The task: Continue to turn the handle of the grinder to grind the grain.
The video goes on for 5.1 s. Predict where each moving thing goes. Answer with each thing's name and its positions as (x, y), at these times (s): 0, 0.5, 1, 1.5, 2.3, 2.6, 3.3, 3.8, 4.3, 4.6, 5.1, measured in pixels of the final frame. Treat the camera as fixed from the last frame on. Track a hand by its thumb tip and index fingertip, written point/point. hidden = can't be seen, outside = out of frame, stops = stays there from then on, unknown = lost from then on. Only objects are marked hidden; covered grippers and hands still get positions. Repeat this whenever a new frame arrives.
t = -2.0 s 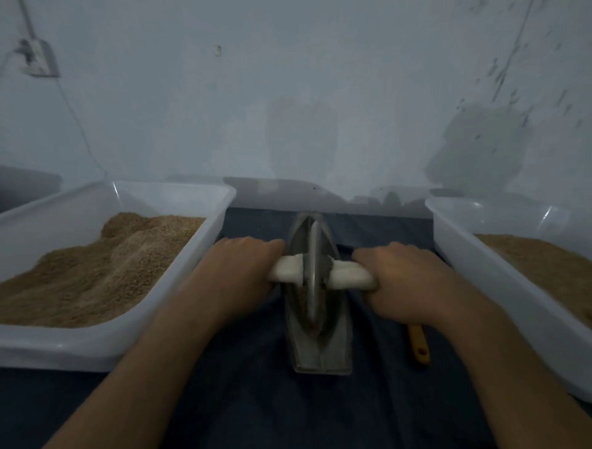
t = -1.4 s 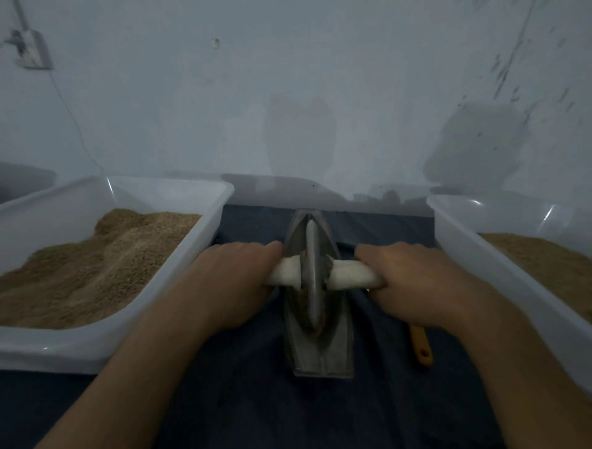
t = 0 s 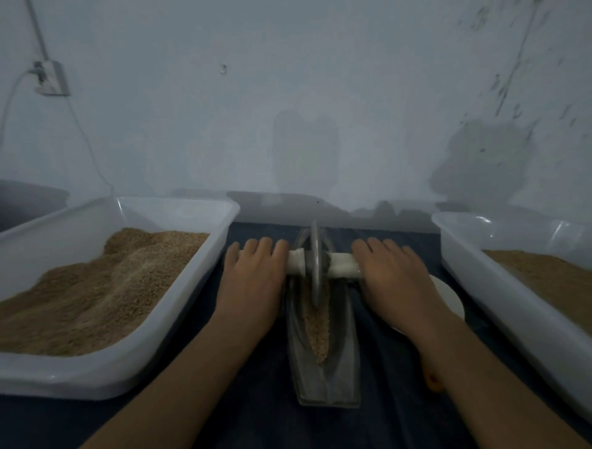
metal grinding wheel with white-wrapped handle: (316, 264) (313, 260) (311, 262) (316, 265) (315, 283) (317, 262) (317, 260) (311, 257) (318, 265) (318, 284) (315, 280)
left hand: (287, 275)/(287, 250) (283, 274)/(283, 250) (270, 272)/(276, 254) (279, 278)/(281, 255) (277, 293)/(283, 275) (278, 274)/(283, 252) (281, 276)/(284, 250) (274, 275)/(280, 250) (276, 281)/(283, 253) (271, 298)/(281, 269) (278, 298)/(283, 263)
right hand: (365, 275)/(360, 264) (366, 272)/(362, 257) (366, 266)/(356, 255) (366, 280)/(357, 265) (365, 295)/(364, 283) (370, 279)/(360, 263) (370, 273)/(362, 260) (374, 266)/(363, 259) (368, 282)/(362, 267) (361, 302)/(364, 289) (362, 295)/(359, 282)

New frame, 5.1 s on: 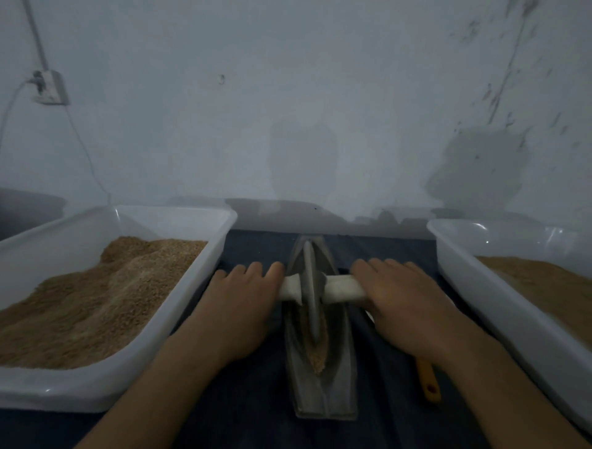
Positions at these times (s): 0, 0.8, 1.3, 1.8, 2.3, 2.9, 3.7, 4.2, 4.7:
metal grinding wheel with white-wrapped handle: (312, 288) (314, 275) (313, 283) (317, 289) (317, 292) (320, 291) (311, 272) (315, 271) (310, 270)
left hand: (275, 307)/(279, 272) (267, 294)/(283, 259) (269, 295)/(279, 272) (273, 300)/(281, 278) (267, 301)/(276, 279) (271, 298)/(281, 274) (268, 287)/(274, 262) (273, 284)/(278, 260) (268, 285)/(276, 263)
right hand: (359, 303)/(355, 290) (359, 288)/(353, 270) (360, 296)/(355, 280) (359, 307)/(363, 292) (361, 311)/(366, 296) (361, 313)/(367, 298) (365, 286)/(358, 270) stops

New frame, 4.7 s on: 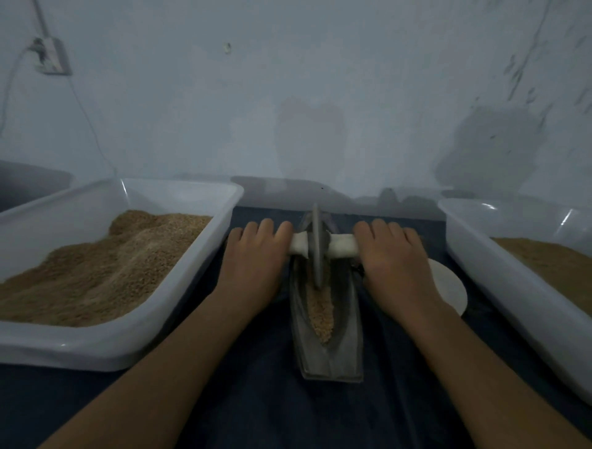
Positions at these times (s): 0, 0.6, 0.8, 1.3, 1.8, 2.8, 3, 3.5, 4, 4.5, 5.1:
metal grinding wheel with white-wrapped handle: (317, 244) (320, 246) (324, 269) (322, 266) (321, 259) (316, 247) (321, 269) (323, 262) (322, 257) (321, 251) (321, 256)
left hand: (275, 259)/(283, 237) (281, 257)/(286, 236) (281, 283)/(286, 262) (281, 279)/(285, 257) (274, 275)/(285, 248) (280, 264)/(283, 237) (282, 283)/(284, 262) (286, 274)/(291, 246) (286, 269)/(289, 244) (282, 261)/(286, 240) (288, 259)/(287, 245)
right hand: (374, 262)/(367, 245) (374, 262)/(366, 246) (375, 291)/(371, 272) (368, 288)/(371, 272) (366, 277)/(365, 264) (369, 263)/(364, 246) (370, 289)/(367, 269) (369, 281)/(367, 264) (367, 276)/(360, 255) (370, 273)/(361, 253) (368, 274)/(361, 258)

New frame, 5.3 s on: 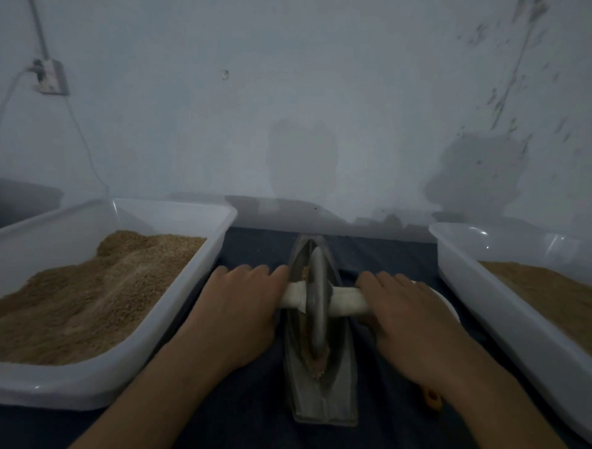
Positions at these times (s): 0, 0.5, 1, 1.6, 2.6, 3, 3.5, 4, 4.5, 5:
metal grinding wheel with white-wrapped handle: (318, 298) (318, 299) (316, 293) (318, 299) (316, 283) (313, 278) (315, 287) (315, 289) (316, 301) (319, 301)
left hand: (276, 306)/(280, 291) (278, 307)/(275, 295) (275, 297)/(279, 280) (277, 304)/(279, 287) (275, 288)/(280, 271) (274, 280)/(274, 271) (280, 285)/(278, 274) (278, 293)/(280, 274) (277, 298)/(274, 289) (277, 299)/(272, 290)
right hand: (359, 320)/(357, 300) (361, 320)/(362, 303) (362, 313)/(361, 296) (365, 321)/(363, 302) (358, 299)/(356, 284) (365, 299)/(358, 280) (361, 306)/(360, 289) (366, 312)/(359, 292) (367, 316)/(361, 299) (369, 320)/(366, 302)

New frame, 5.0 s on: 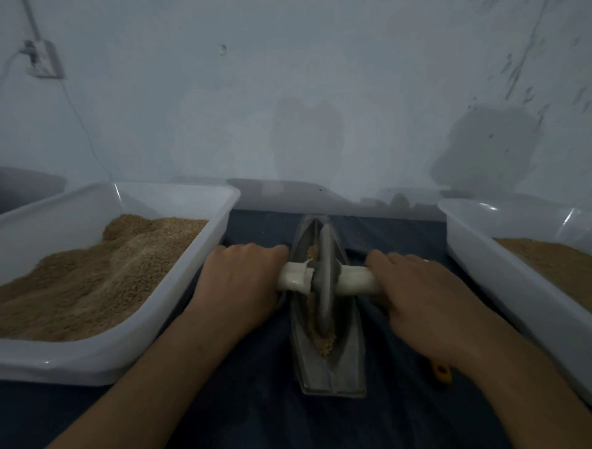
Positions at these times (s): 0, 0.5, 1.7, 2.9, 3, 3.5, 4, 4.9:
metal grinding wheel with white-wrapped handle: (326, 279) (324, 278) (327, 283) (320, 275) (322, 283) (321, 259) (324, 241) (325, 272)
left hand: (283, 277)/(278, 268) (275, 281)/(275, 271) (280, 282)/(278, 275) (276, 281)/(274, 268) (273, 289)/(273, 275) (282, 266)/(280, 255) (284, 237)/(283, 230) (286, 280)/(294, 246)
right hand: (377, 297)/(373, 279) (372, 295)/(371, 278) (378, 299)/(375, 284) (365, 288)/(373, 273) (374, 301)/(379, 282) (359, 268)/(364, 259) (349, 254)/(356, 240) (360, 271)/(343, 263)

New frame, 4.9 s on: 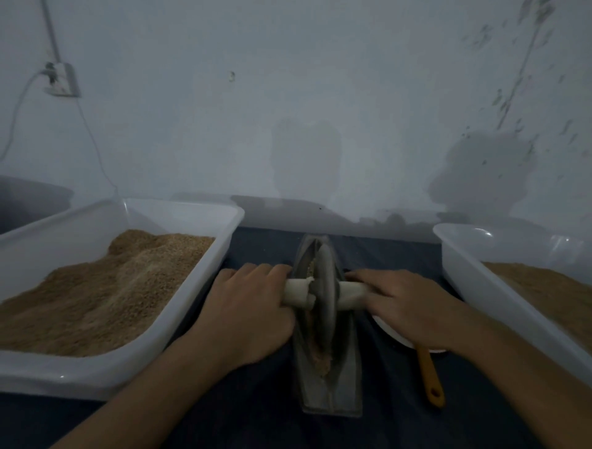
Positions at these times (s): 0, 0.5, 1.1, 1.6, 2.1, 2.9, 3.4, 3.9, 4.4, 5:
metal grinding wheel with white-wrapped handle: (325, 293) (314, 266) (320, 257) (318, 272) (330, 298) (323, 286) (326, 296) (317, 271) (319, 261) (321, 266)
left hand: (287, 301)/(296, 268) (289, 255)/(278, 264) (289, 240)/(283, 255) (288, 251)/(277, 259) (284, 289)/(283, 295) (294, 269)/(283, 279) (287, 280)/(274, 288) (294, 260)/(285, 265) (292, 247)/(282, 256) (296, 252)/(283, 262)
right hand: (358, 294)/(342, 285) (345, 241)/(354, 261) (352, 237)/(361, 255) (348, 258)/(356, 264) (364, 282)/(366, 301) (358, 273)/(368, 290) (364, 282)/(368, 290) (358, 259)/(356, 260) (353, 244)/(357, 264) (354, 246)/(359, 269)

